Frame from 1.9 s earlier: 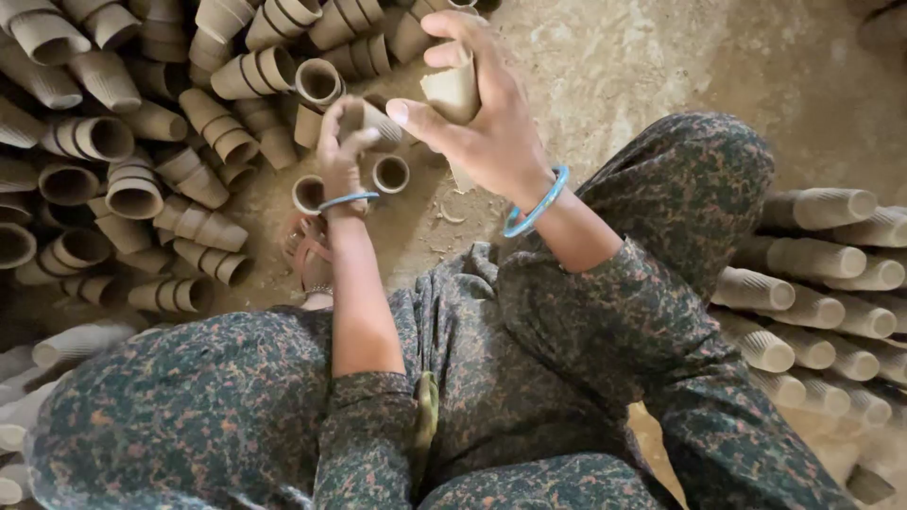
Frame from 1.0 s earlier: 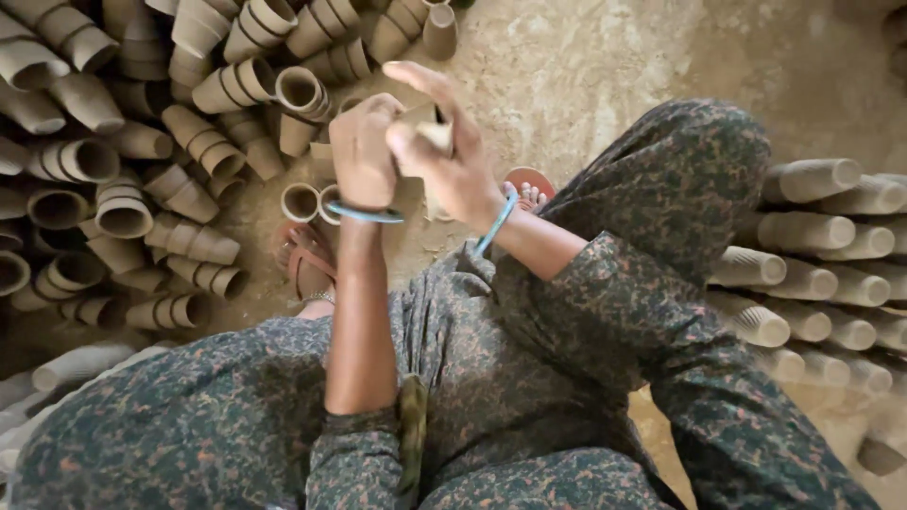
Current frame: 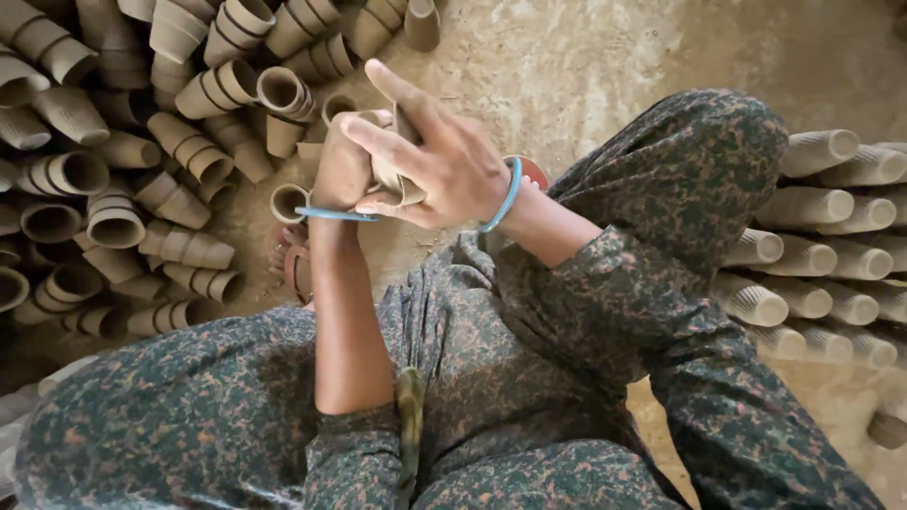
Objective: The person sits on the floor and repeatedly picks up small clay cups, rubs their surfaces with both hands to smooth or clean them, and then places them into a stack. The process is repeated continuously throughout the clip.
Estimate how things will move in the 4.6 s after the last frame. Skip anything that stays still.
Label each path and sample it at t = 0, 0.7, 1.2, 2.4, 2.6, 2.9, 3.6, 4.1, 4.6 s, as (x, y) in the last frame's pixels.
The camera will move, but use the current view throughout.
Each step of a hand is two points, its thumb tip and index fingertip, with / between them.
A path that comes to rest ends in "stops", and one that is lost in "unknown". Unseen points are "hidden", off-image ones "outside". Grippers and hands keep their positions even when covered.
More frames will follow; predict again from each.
sandpaper sheet: (407, 156) (427, 122) (437, 88) (424, 141) (465, 86) (458, 102) (477, 102) (488, 108) (487, 102)
small ribbed clay cup: (385, 159) (414, 130) (442, 156) (390, 163) (433, 177) (357, 115) (385, 106) (400, 116) (407, 124)
left hand: (381, 116)/(395, 141) (415, 117)/(408, 117) (422, 121)/(429, 109) (429, 132)/(426, 127) (440, 124)/(435, 143) (345, 78)/(385, 48) (447, 119)/(437, 99) (459, 126)/(441, 102) (446, 129)/(439, 112)
right hand: (360, 203)/(350, 119) (375, 145)/(391, 76) (403, 81)/(415, 34) (377, 171)/(376, 77) (432, 65)/(424, 42) (449, 28)/(421, 34) (469, 22)/(442, 41) (472, 16)/(455, 46) (456, 26)/(446, 55)

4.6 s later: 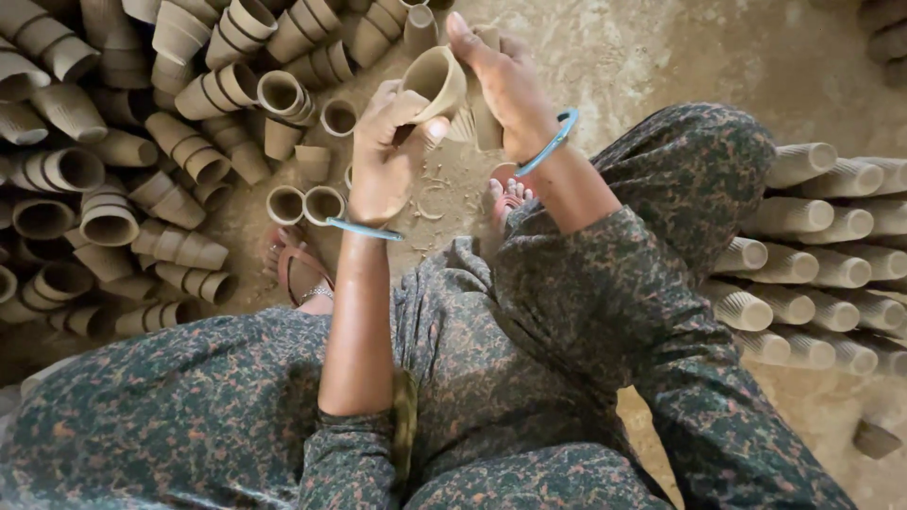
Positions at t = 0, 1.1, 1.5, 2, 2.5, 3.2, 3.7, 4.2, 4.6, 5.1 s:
sandpaper sheet: (486, 99) (491, 74) (498, 56) (489, 71) (475, 74) (451, 92) (408, 169) (442, 172) (428, 132) (417, 140)
small ribbed clay cup: (434, 89) (391, 127) (404, 140) (405, 142) (408, 138) hidden hidden hidden hidden hidden
small ribbed clay cup: (351, 177) (351, 177) (351, 177) (351, 177) (351, 177) (426, 166) (398, 152) (436, 136) (421, 124) (403, 123)
left hand: (446, 124)/(440, 107) (411, 126)/(363, 106) (402, 154)/(388, 125) (393, 144)/(382, 127) (392, 186)/(370, 188) (413, 156)/(409, 144) (386, 134)/(403, 110) (384, 105)/(385, 125) (414, 127)/(401, 122) (412, 136)/(407, 124)
right hand: (456, 23)/(446, 51) (460, 21)/(470, 21) (457, 32)/(469, 27) (449, 47)/(465, 32) (431, 56)/(453, 33) (410, 97)/(435, 63) (375, 206)/(362, 118) (415, 98)/(400, 92) (396, 128)/(402, 72) (371, 154)/(387, 88)

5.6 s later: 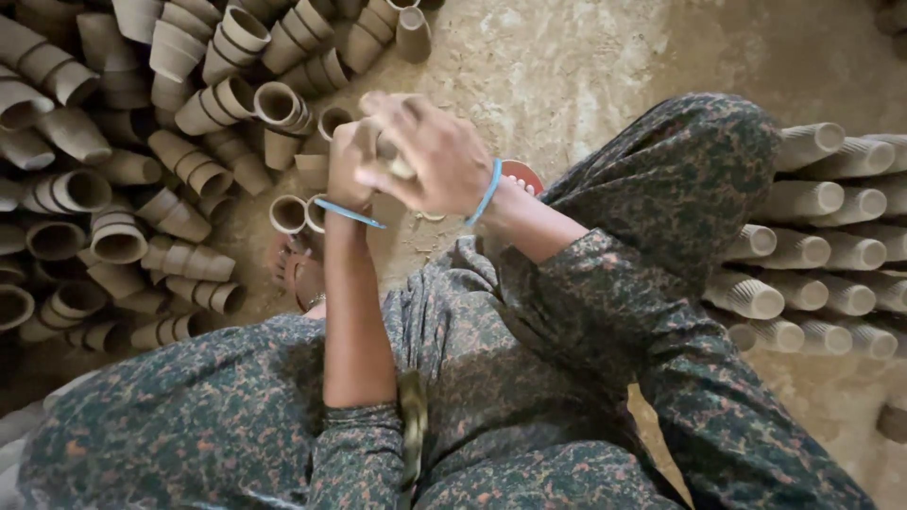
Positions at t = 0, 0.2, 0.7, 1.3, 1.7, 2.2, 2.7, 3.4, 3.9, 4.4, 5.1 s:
sandpaper sheet: (402, 159) (421, 147) (404, 153) (409, 136) (442, 145) (404, 161) (436, 140) (463, 110) (455, 127) (420, 151) (421, 157)
small ribbed clay cup: (383, 146) (400, 147) (388, 148) (394, 143) (411, 174) (387, 159) (426, 171) (391, 133) (406, 144) (349, 176) (271, 220)
small ribbed clay cup: (316, 214) (316, 214) (316, 214) (316, 214) (316, 214) (316, 214) (316, 214) (316, 214) (316, 214) (293, 242) (288, 253)
small ribbed clay cup: (288, 214) (288, 214) (288, 214) (288, 214) (288, 214) (288, 214) (288, 214) (288, 214) (288, 214) (288, 214) (317, 235)
left hand: (391, 130)/(379, 138) (383, 125)/(383, 141) (412, 155)/(400, 143) (400, 133)/(400, 145) (376, 139)/(394, 161) (403, 146)/(398, 124) (393, 133)/(403, 153) (394, 127)/(372, 104) (398, 142)/(391, 121) (345, 196)/(315, 178) (307, 241)/(290, 247)
right hand: (359, 172)/(371, 99) (387, 122)/(388, 97) (360, 165)/(372, 102) (366, 145)/(380, 77) (398, 79)/(402, 88) (360, 175)/(363, 105) (406, 74)/(382, 104) (431, 86)/(450, 33) (419, 117)/(445, 46) (376, 145)/(398, 69) (382, 149)/(398, 78)

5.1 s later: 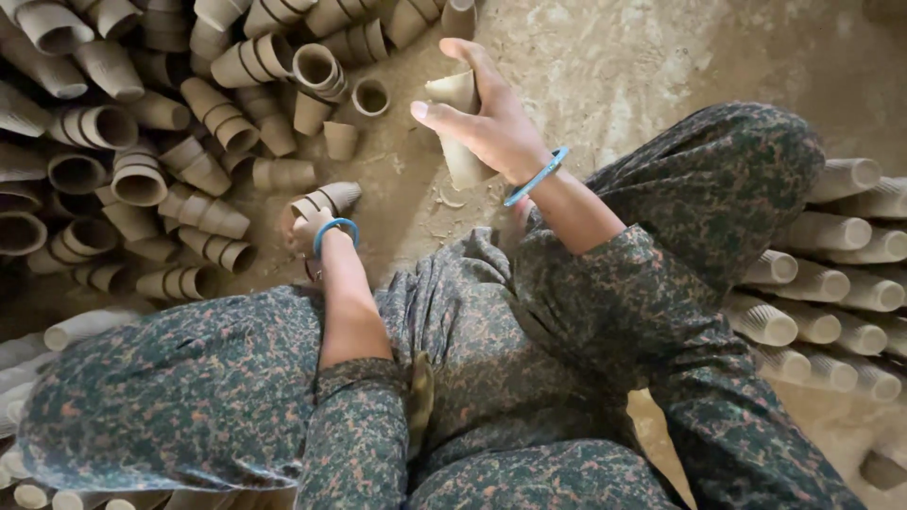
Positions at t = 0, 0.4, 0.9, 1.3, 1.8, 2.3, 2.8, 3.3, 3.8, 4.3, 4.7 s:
sandpaper sheet: (459, 127) (451, 130) (453, 117) (441, 152) (428, 163) (435, 133) (455, 125) (465, 124) (483, 104) (504, 100) (517, 98)
small ribbed clay cup: (306, 213) (359, 170) (378, 128) (423, 145) (418, 162) (419, 131) (442, 136) (461, 159) (404, 125) (429, 112) (442, 114)
small ribbed clay cup: (325, 203) (331, 198) (341, 190) (354, 181) stops
left hand: (320, 207)/(302, 210) (382, 177)/(370, 176) (335, 113)/(370, 104) (382, 110)/(392, 85) (444, 165)/(443, 136) (404, 108)/(407, 126) (404, 105)/(406, 123) (428, 120)/(430, 138) (354, 107)/(369, 94) (432, 117)/(415, 84) (422, 114)/(410, 92)
right hand: (422, 113)/(446, 42) (411, 119)/(438, 47) (419, 100)/(461, 6) (398, 169)/(402, 92) (384, 200)/(379, 118) (401, 138)/(421, 60) (426, 87)/(420, 60) (441, 63)/(435, 62) (470, 43)/(470, 39) (492, 38)/(496, 20) (505, 37)/(512, 21)

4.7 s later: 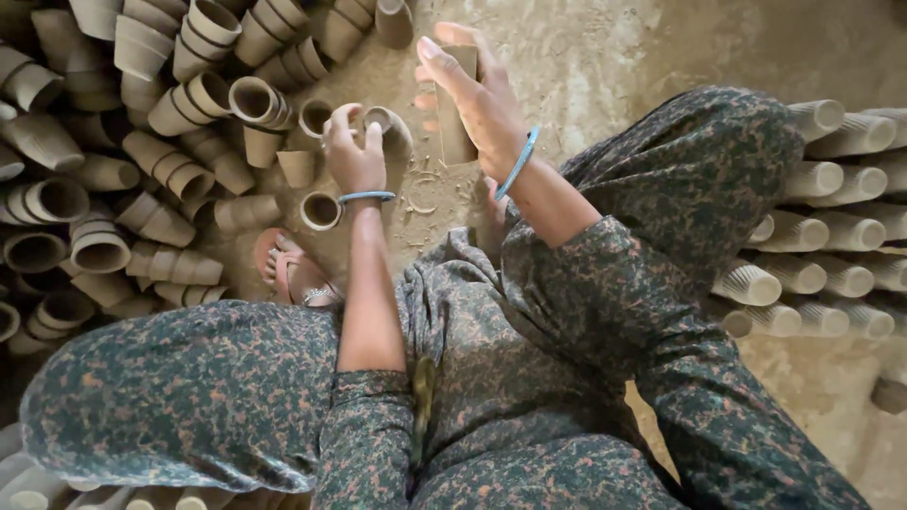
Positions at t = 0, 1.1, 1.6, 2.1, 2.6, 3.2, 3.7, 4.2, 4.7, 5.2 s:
sandpaper sheet: (456, 106) (419, 126) (409, 139) (376, 161) (377, 173) (370, 163) (392, 141) (395, 140) (421, 93) (430, 86)
small ribbed clay cup: (320, 210) (277, 137) (342, 154) (361, 155) (358, 169) (355, 177) (369, 162) (377, 170) (348, 167) (372, 120)
left hand: (376, 129)/(360, 110) (250, 156)/(259, 128) (301, 136)/(329, 126) (374, 148)/(377, 153) (372, 149)/(371, 134) (356, 129)/(359, 133) (338, 123)/(352, 140) (367, 137)/(380, 148) (320, 139)/(353, 141) (388, 119)/(355, 87)
right hand: (429, 50)/(441, 29) (382, 81)/(398, 56) (366, 118)/(391, 43) (344, 177)/(341, 100) (347, 186)/(334, 120) (338, 227)/(292, 160) (357, 115)/(354, 69) (357, 114)/(357, 82) (390, 37)/(401, 38) (394, 14)/(390, 9)

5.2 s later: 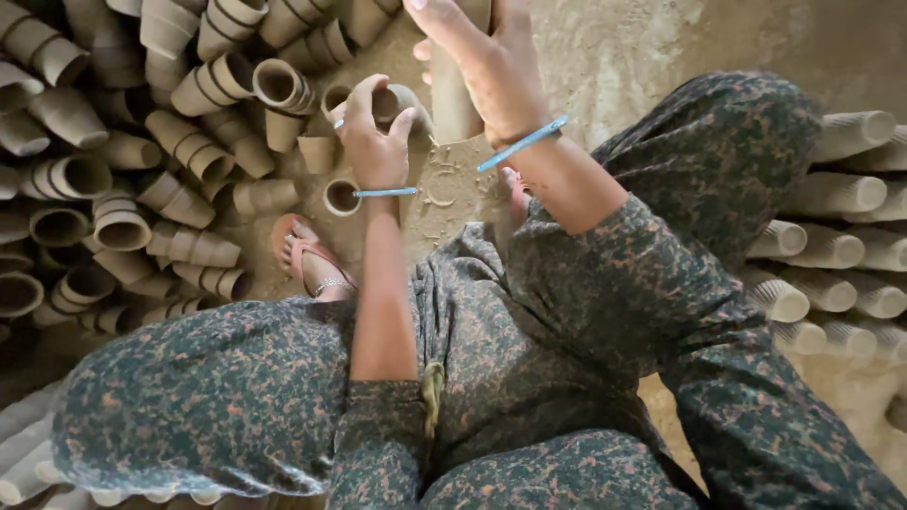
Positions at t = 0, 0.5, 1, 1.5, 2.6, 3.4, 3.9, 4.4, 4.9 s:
sandpaper sheet: (456, 78) (457, 84) (430, 89) (387, 119) (398, 167) (396, 163) (395, 144) (391, 157) (382, 142)
small ribbed clay cup: (398, 111) (423, 104) (423, 104) (423, 104) (423, 104) hidden hidden hidden hidden
small ribbed clay cup: (342, 197) (344, 204) (363, 207) (360, 130) (370, 162) (376, 136) (373, 134) (374, 147) (365, 142)
left hand: (412, 113)/(380, 80) (359, 136)/(355, 138) (358, 199)/(350, 201) (328, 114)/(363, 109) (373, 127)/(372, 109) (344, 120)/(356, 142) (339, 101)/(353, 146) (373, 127)/(371, 127) (383, 132)/(373, 125)
right hand: (424, 5)/(420, 1) (420, 14)/(425, 4) (382, 31)/(396, 18) (345, 161)/(324, 47) (354, 186)/(334, 109) (352, 151)/(354, 76) (352, 165)/(348, 79) (347, 179)/(335, 104) (338, 157)/(332, 65)

